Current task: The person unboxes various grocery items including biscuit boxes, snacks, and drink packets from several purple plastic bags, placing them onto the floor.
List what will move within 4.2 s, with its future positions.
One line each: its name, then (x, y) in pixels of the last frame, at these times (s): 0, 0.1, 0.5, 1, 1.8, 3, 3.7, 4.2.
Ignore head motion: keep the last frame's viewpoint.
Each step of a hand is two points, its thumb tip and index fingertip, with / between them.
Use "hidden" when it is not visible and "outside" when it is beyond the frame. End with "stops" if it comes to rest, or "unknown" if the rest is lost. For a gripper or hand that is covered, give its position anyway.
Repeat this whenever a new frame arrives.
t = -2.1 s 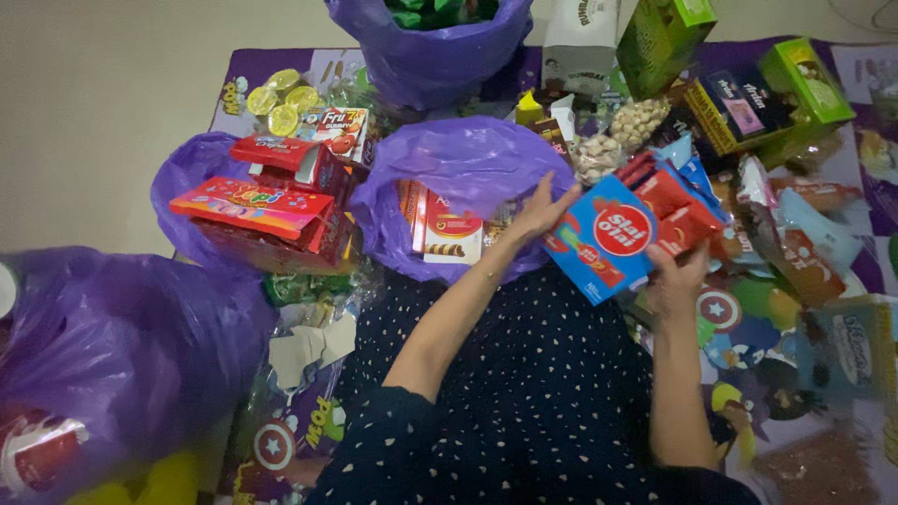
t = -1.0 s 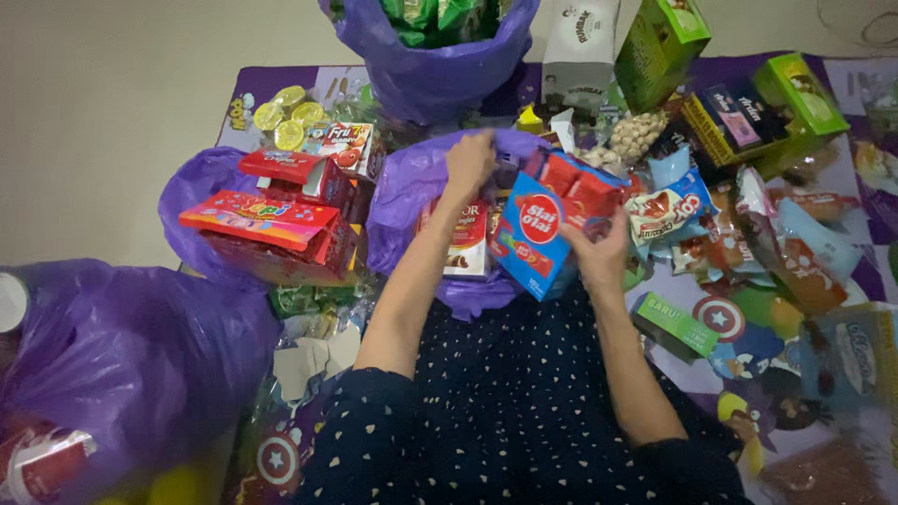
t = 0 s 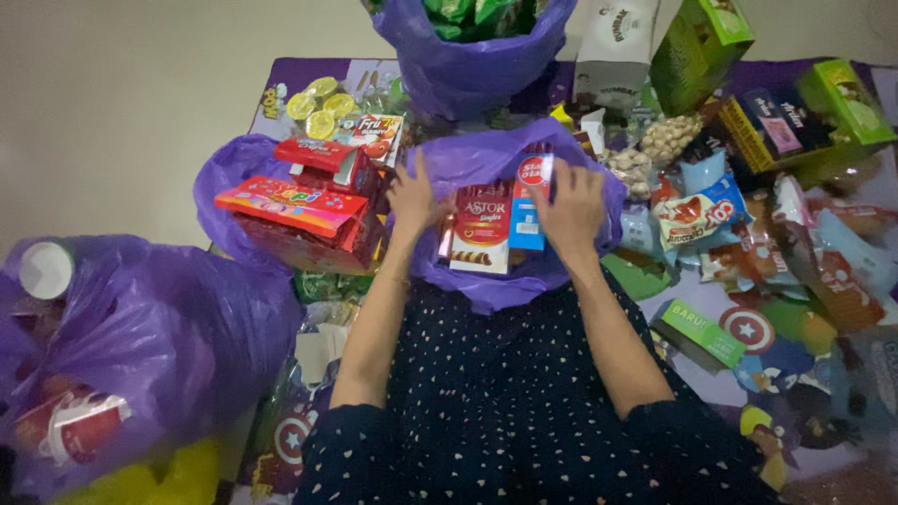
blue Slai O'lai biscuit box: (532, 201) (547, 180) stops
purple plastic bag of biscuit boxes: (498, 215) (492, 213) (500, 214) (495, 187) (491, 207) (482, 200) stops
left hand: (454, 206)/(414, 146) (435, 209)/(399, 175) (402, 169)/(412, 165) (393, 165)/(399, 160) (467, 200)/(470, 191) (531, 255)/(516, 195) (376, 179)/(397, 98) (390, 113)/(408, 55)
right hand: (530, 188)/(564, 153) (559, 189)/(602, 161) (599, 172)/(596, 158) (602, 90)/(596, 90) (540, 202)/(563, 162) (576, 253)/(573, 222) (796, 194)/(809, 179) (828, 155)/outside

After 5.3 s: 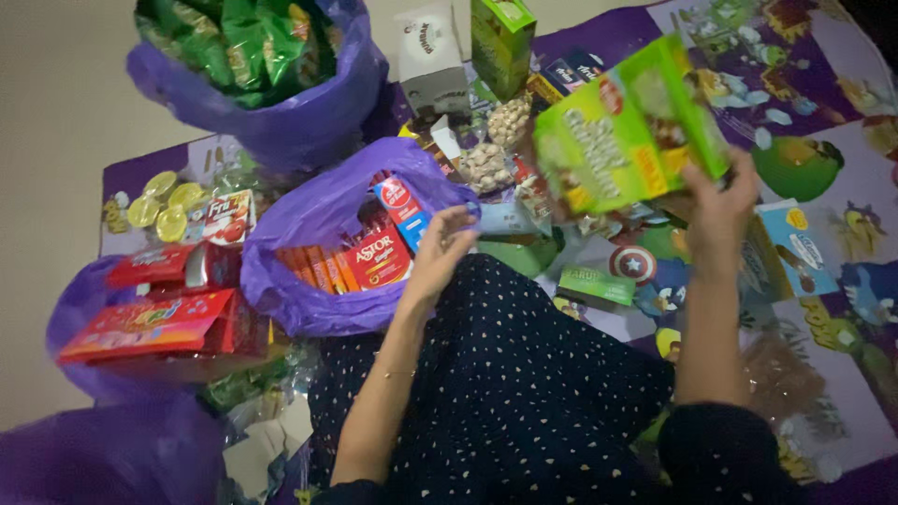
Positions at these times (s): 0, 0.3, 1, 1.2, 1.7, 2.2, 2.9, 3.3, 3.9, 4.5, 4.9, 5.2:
green Sari Gandum biscuit box: (624, 133) (532, 229) (484, 277) (485, 277) (485, 278) (485, 278) (488, 283) (502, 290) (495, 281) (479, 290) (515, 290) (514, 289)
green cardboard box lid: (671, 101) (563, 186) (479, 246) (477, 244) (474, 238) (461, 243) (463, 244) (505, 214) (496, 237) (476, 263) (482, 251) (517, 220)
left hand: (471, 235)/(465, 211) (452, 250)/(414, 216) (473, 268)/(446, 249) (475, 266)/(448, 251) (476, 265)/(448, 255) (473, 266)/(442, 257) (472, 272)/(441, 257) (476, 288)/(450, 257) (489, 294)/(447, 274) (486, 302)/(441, 273) (518, 307)/(475, 265) (498, 307)/(458, 263)
right hand: (689, 171)/(715, 149) (611, 230)/(612, 209) (516, 265)/(517, 216) (505, 261)/(502, 211) (501, 247)/(501, 209) (490, 253)/(477, 210) (497, 252)/(466, 213) (537, 186)/(518, 176) (510, 251)/(480, 198) (496, 273)/(481, 260) (484, 206)/(483, 198) (514, 143)/(513, 140)

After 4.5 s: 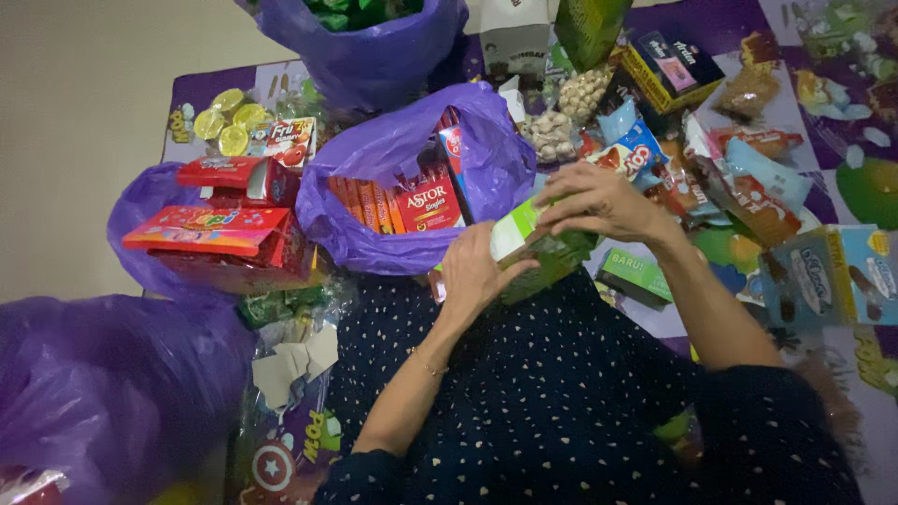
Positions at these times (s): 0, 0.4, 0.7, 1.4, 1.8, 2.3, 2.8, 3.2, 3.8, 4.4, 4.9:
purple plastic bag of biscuit boxes: (414, 184) (414, 184) (414, 184) (414, 184) (414, 184) (414, 184) (413, 195) (389, 196) (402, 189) (409, 188) (378, 167)
green Sari Gandum biscuit box: (533, 250) (573, 254) (573, 255) (507, 245) (447, 233) (330, 198) (358, 214) (372, 202) (328, 203) (339, 170) (339, 170)
green cardboard box lid: (550, 210) (568, 192) (603, 171) (673, 252) stops
left hand: (536, 264)/(496, 228) (569, 274)/(533, 224) (547, 272)/(514, 221) (487, 241)/(463, 215) (437, 217)/(428, 200) (359, 216)/(312, 208) (335, 230)/(315, 204) (314, 211)/(285, 176) (365, 193)/(296, 158) (348, 213)/(332, 215) (260, 142)/(276, 144)
right hand: (555, 235)/(542, 219) (558, 163)/(558, 155) (599, 105)/(598, 102) (607, 191)/(598, 165) (531, 242)/(535, 168) (449, 182)/(457, 127) (435, 180)/(436, 145) (417, 170)/(419, 165) (409, 176)/(411, 161) (494, 160)/(508, 142) (488, 118)/(482, 110)

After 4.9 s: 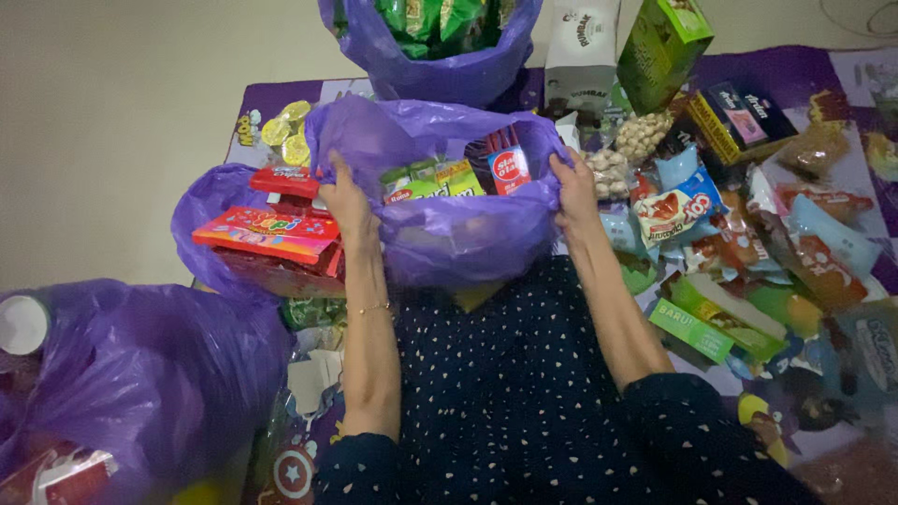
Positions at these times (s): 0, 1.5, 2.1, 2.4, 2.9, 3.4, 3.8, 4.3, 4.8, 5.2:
purple plastic bag of biscuit boxes: (442, 194) (473, 208) (470, 208) (478, 209) (476, 203) (483, 201) stops
green Sari Gandum biscuit box: (435, 184) (470, 210) (468, 205) (470, 208) (463, 208) (471, 194) (465, 208) stops
light blue Dilan snack box: (866, 348) (866, 348) (866, 348) (866, 348) (866, 348) outside (888, 327) (631, 285) (595, 284) (595, 287)
left hand: (332, 156)/(345, 158) (488, 237)/(465, 194) (489, 237)/(466, 195) (486, 239)/(465, 195) (482, 236)/(465, 196) (517, 227)/(507, 204) (502, 230)/(498, 213) (583, 253)/(575, 219) (560, 279)/(563, 230) (560, 274)/(563, 239)
right hand: (552, 158)/(547, 148) (538, 227)/(547, 189) (558, 236)/(555, 218) (613, 232)/(607, 220) (817, 301)/(836, 292) (892, 381)/outside (874, 353)/outside (642, 292)/(672, 240) (610, 294)/(611, 252) (611, 295)/(600, 249)

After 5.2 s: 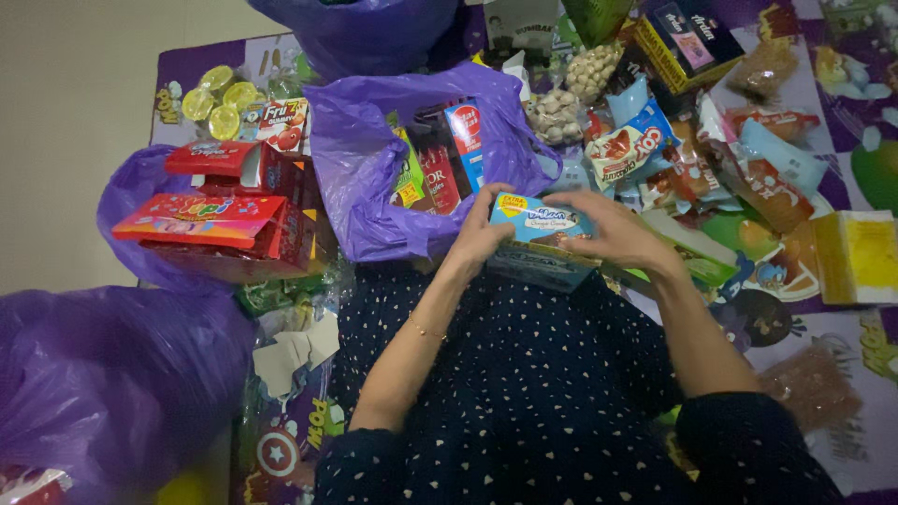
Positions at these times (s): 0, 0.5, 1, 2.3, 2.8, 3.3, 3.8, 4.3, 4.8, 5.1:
green Sari Gandum biscuit box: (407, 171) (407, 171) (407, 171) (407, 171) (407, 171) (407, 171) (403, 155) (398, 138) (388, 143) (394, 138)
light blue Dilan snack box: (542, 241) (542, 242) (542, 240) (546, 242) (552, 236) (545, 252) (479, 203) (454, 140) (451, 150) (455, 152)
left hand: (512, 230)/(512, 192) (512, 236)/(512, 193) (525, 231)/(512, 186) (496, 206)/(507, 186) (526, 258)/(491, 179) (525, 251)/(498, 178) (446, 175)/(418, 120) (429, 181)/(424, 154) (427, 181)/(404, 144) (431, 187)/(399, 115)
right hand: (561, 247)/(547, 199) (560, 258)/(547, 232) (562, 249)/(542, 208) (561, 213)/(544, 199) (595, 179)/(579, 170) (591, 221)/(565, 194) (512, 226)/(525, 140) (474, 139)/(499, 61) (447, 139)/(456, 61) (445, 139)/(454, 67)

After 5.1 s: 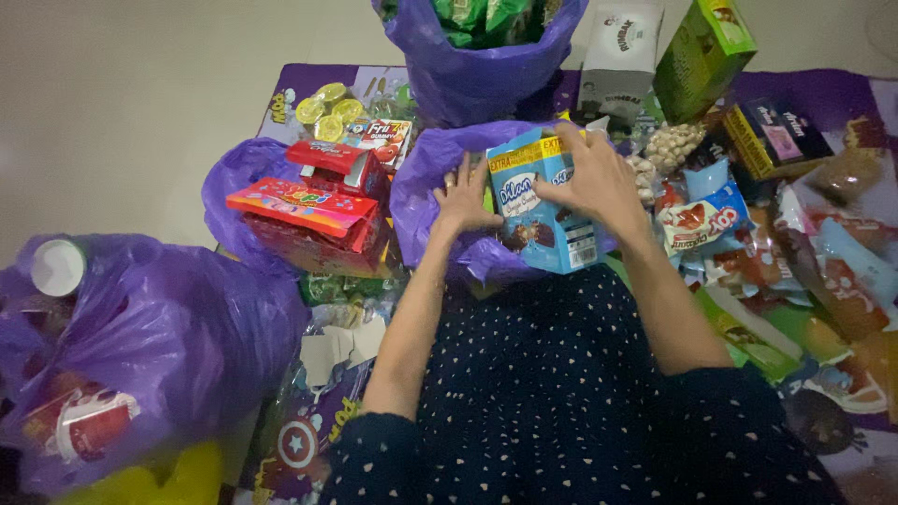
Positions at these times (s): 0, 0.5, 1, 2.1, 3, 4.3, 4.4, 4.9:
purple plastic bag of biscuit boxes: (484, 203) (484, 203) (484, 203) (497, 187) (515, 184) (545, 177) stops
light blue Dilan snack box: (547, 199) (523, 182) (500, 181) (516, 171) stops
left hand: (497, 226)/(484, 156) (491, 202)/(478, 135) (448, 204)/(403, 161) (403, 169)/(408, 157) (434, 181)/(401, 145) (733, 285)/(741, 272) (725, 285)/(732, 274) (678, 283)/(683, 269)
right hand: (535, 186)/(556, 126) (492, 157)/(519, 119) (510, 142)/(538, 108) (578, 154)/(578, 141) (611, 166)/(622, 152) (892, 410)/outside (892, 405)/outside (850, 360)/outside

